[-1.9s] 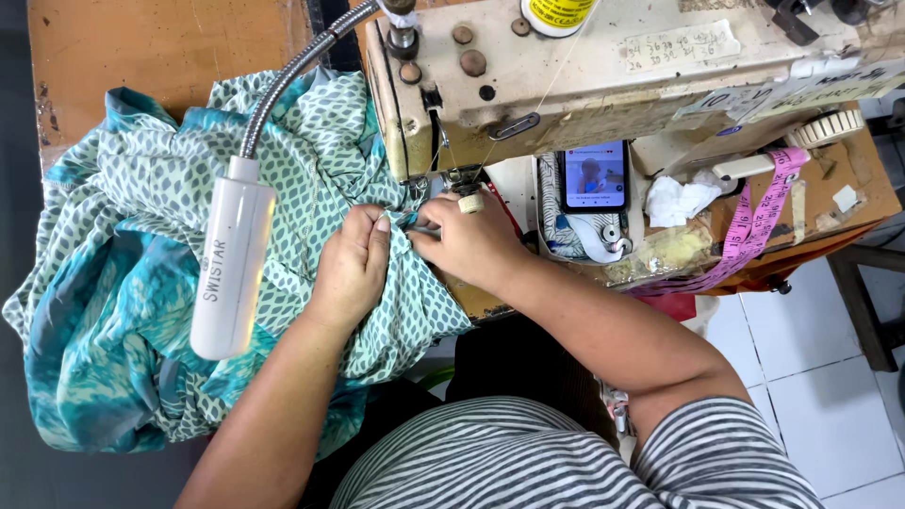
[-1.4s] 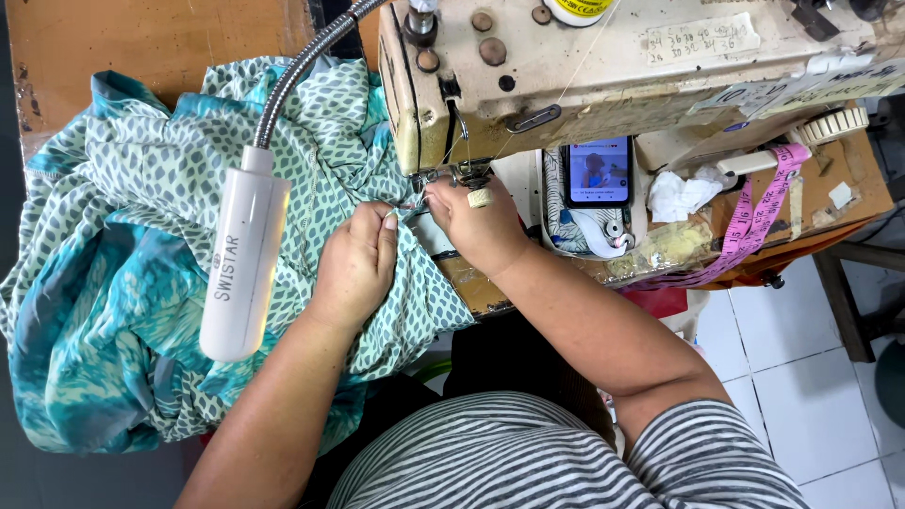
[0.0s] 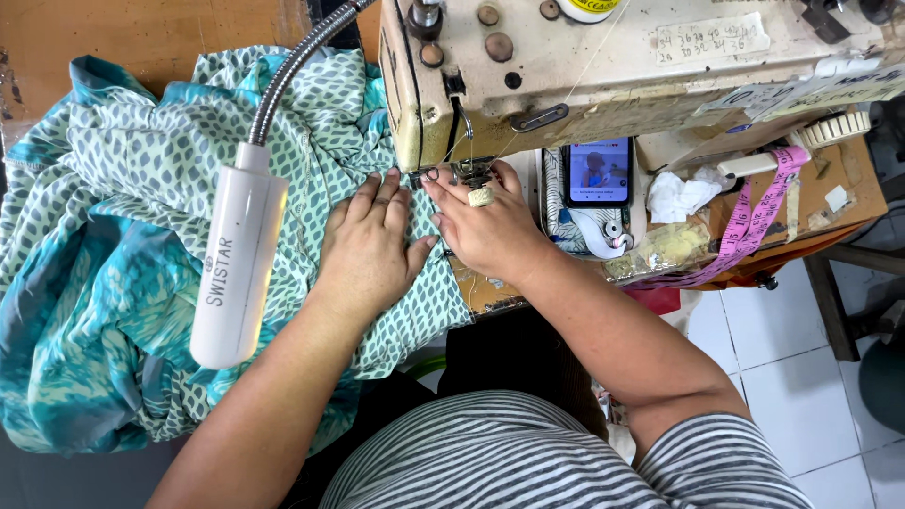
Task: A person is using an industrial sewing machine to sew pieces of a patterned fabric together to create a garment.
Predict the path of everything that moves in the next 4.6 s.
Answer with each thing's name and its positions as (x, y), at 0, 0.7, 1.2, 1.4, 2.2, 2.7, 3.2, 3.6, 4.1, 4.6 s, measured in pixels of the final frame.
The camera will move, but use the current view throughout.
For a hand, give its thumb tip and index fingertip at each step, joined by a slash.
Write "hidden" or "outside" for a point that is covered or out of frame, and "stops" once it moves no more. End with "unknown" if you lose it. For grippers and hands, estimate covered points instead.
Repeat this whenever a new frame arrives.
teal and mint patterned fabric garment: (212, 252) (218, 250) (218, 251) (219, 249) (220, 250) (230, 260) (239, 247) (225, 252) (209, 255) (211, 255)
left hand: (433, 238)/(401, 188) (438, 243)/(405, 189) (439, 241)/(405, 181) (440, 242)/(406, 183) (423, 271)/(417, 247) (431, 300)/(424, 300) (457, 305)/(450, 301) (454, 320)/(448, 296) (436, 286)/(433, 258) (426, 252)/(426, 228)
right hand: (439, 218)/(428, 184) (620, 181)/(611, 152) (708, 201)/(709, 165) (696, 210)/(691, 176) (570, 266)/(558, 248) (454, 339)/(448, 313) (461, 335)/(452, 319) (455, 339)/(449, 313) (452, 321)/(448, 283) (703, 188)/(721, 166)

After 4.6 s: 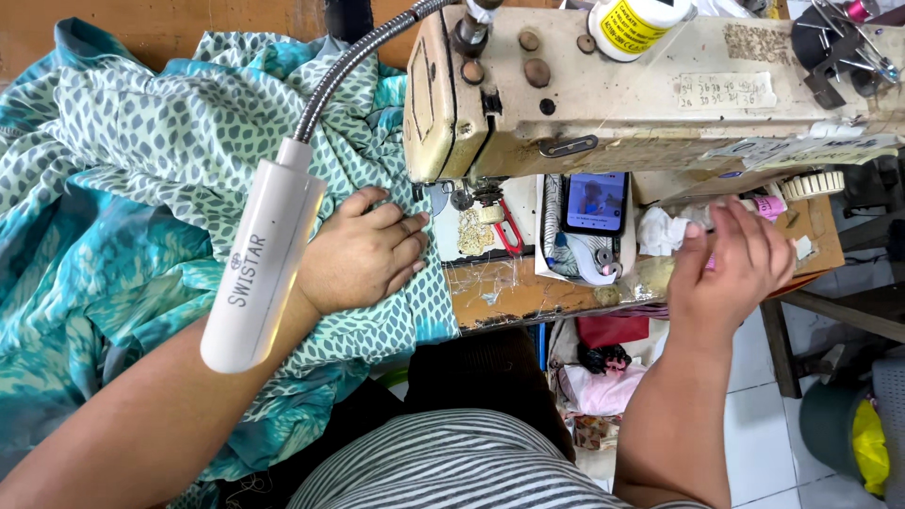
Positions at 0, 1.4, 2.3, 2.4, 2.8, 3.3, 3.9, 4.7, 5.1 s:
left hand: (425, 261)/(427, 236) (418, 247)/(414, 236) (427, 282)/(431, 274) (429, 276)/(430, 270) (421, 260)/(412, 253) (383, 232)/(388, 233) (422, 267)/(425, 258) (435, 258)/(417, 209) (433, 258)/(416, 207)

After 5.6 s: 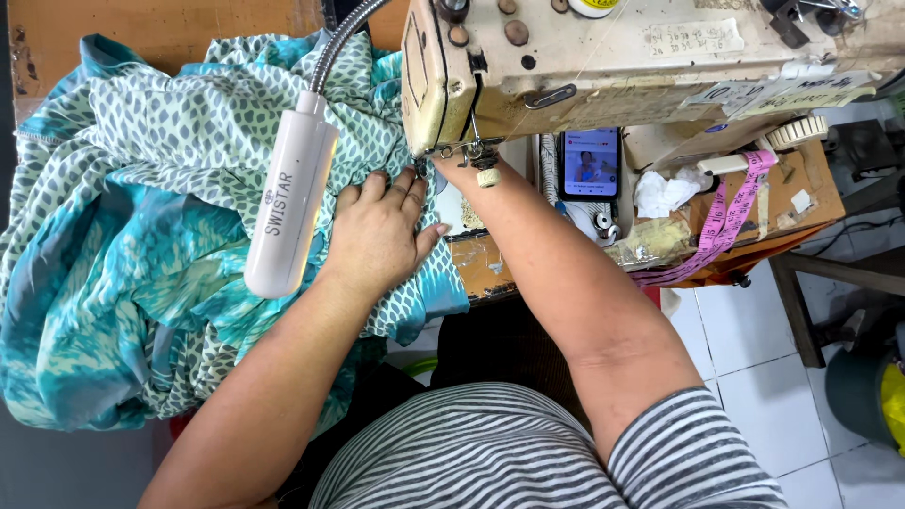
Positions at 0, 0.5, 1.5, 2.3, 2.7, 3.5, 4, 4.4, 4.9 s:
teal and mint patterned fabric garment: (215, 233) (220, 232) (231, 230) (229, 229) (233, 226) (235, 230) (229, 231) (224, 237) (215, 224)
left hand: (441, 226)/(421, 180) (446, 229)/(426, 181) (397, 164)/(383, 170) (407, 182)/(392, 181) (434, 239)/(429, 211) (428, 238)/(425, 212) (416, 258)/(402, 224) (323, 273)/(273, 185) (296, 234)/(306, 199)
right hand: (455, 169)/(450, 167) (452, 191)/(437, 185) (454, 193)/(439, 181) (478, 193)/(458, 181) (731, 175)/(713, 139) (695, 197)/(689, 167) (697, 198)/(705, 160) (451, 328)/(444, 270) (446, 348)/(432, 302)

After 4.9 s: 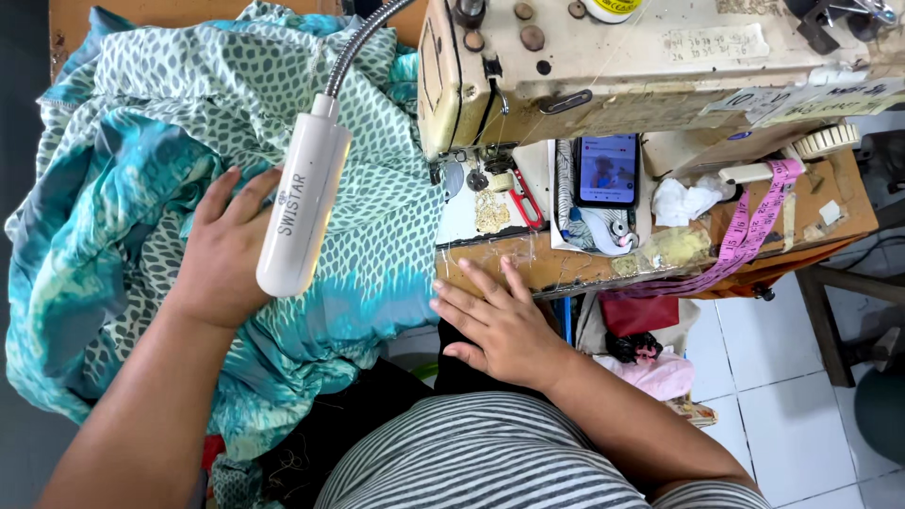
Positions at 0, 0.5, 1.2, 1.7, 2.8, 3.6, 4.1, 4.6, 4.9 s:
teal and mint patterned fabric garment: (221, 221) (234, 214) (249, 206) (243, 207) (221, 219) (233, 262) (231, 297) (229, 302) (228, 315)
left hand: (300, 232)/(311, 198) (439, 283)/(419, 280) (449, 289)/(450, 282) (454, 292)/(456, 282) (440, 235)/(443, 224) (309, 313)/(304, 304) (398, 344)/(409, 372) (402, 378)/(417, 359) (427, 403)/(435, 393)
right hand: (445, 350)/(433, 304) (465, 319)/(461, 269) (461, 323)/(456, 291) (459, 320)/(456, 294) (442, 265)/(448, 235) (481, 376)/(449, 382) (448, 406)/(437, 392) (450, 404)/(438, 398) (452, 405)/(451, 399)

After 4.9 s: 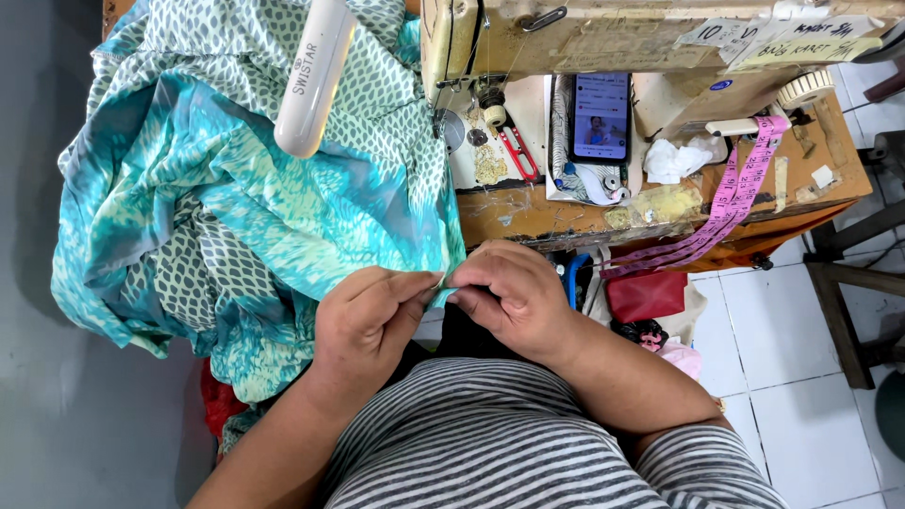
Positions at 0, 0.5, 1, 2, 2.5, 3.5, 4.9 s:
teal and mint patterned fabric garment: (257, 187) (260, 186) (266, 175) (272, 145) (262, 137) (253, 149) (264, 148)
left hand: (427, 290)/(434, 279) (441, 311)/(435, 306) (462, 337)/(467, 336) (437, 226)/(436, 220) (430, 215)/(433, 209) (426, 170)/(425, 164) (446, 243)/(450, 236)
right hand: (448, 288)/(448, 285) (457, 294)/(435, 274) (458, 221)/(446, 221) (462, 230)/(456, 226) (457, 224)/(448, 218) (461, 180)/(449, 174) (469, 166)/(437, 152)

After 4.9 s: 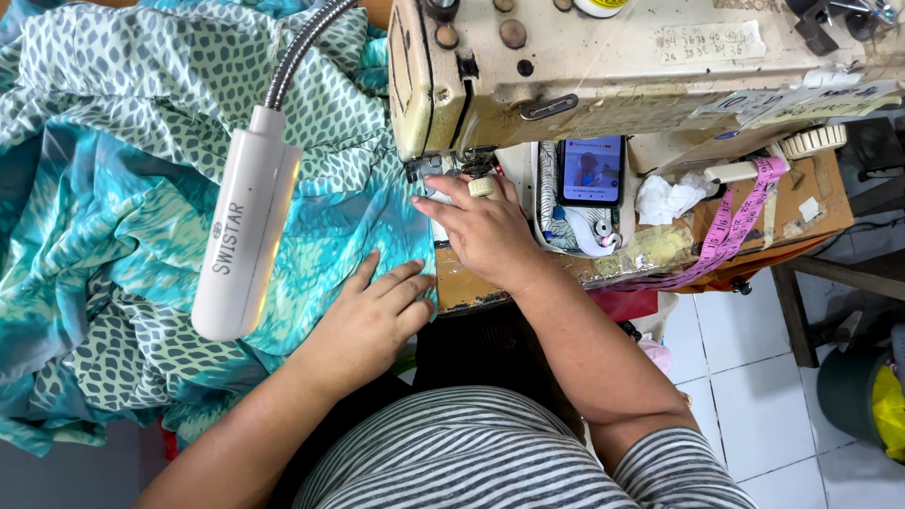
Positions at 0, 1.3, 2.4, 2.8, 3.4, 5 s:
teal and mint patterned fabric garment: (198, 219) (193, 221) (187, 218) (181, 213) (182, 208) (132, 226)
left hand: (424, 317)/(429, 307) (415, 272)/(419, 266) (420, 225)/(409, 225) (412, 243)/(408, 230) (407, 205)/(404, 192) (243, 130)/(236, 127)
right hand: (448, 219)/(411, 202) (439, 217)/(421, 209) (431, 226)/(432, 225) (439, 228)/(432, 226) (657, 187)/(635, 169) (576, 200)/(564, 182)

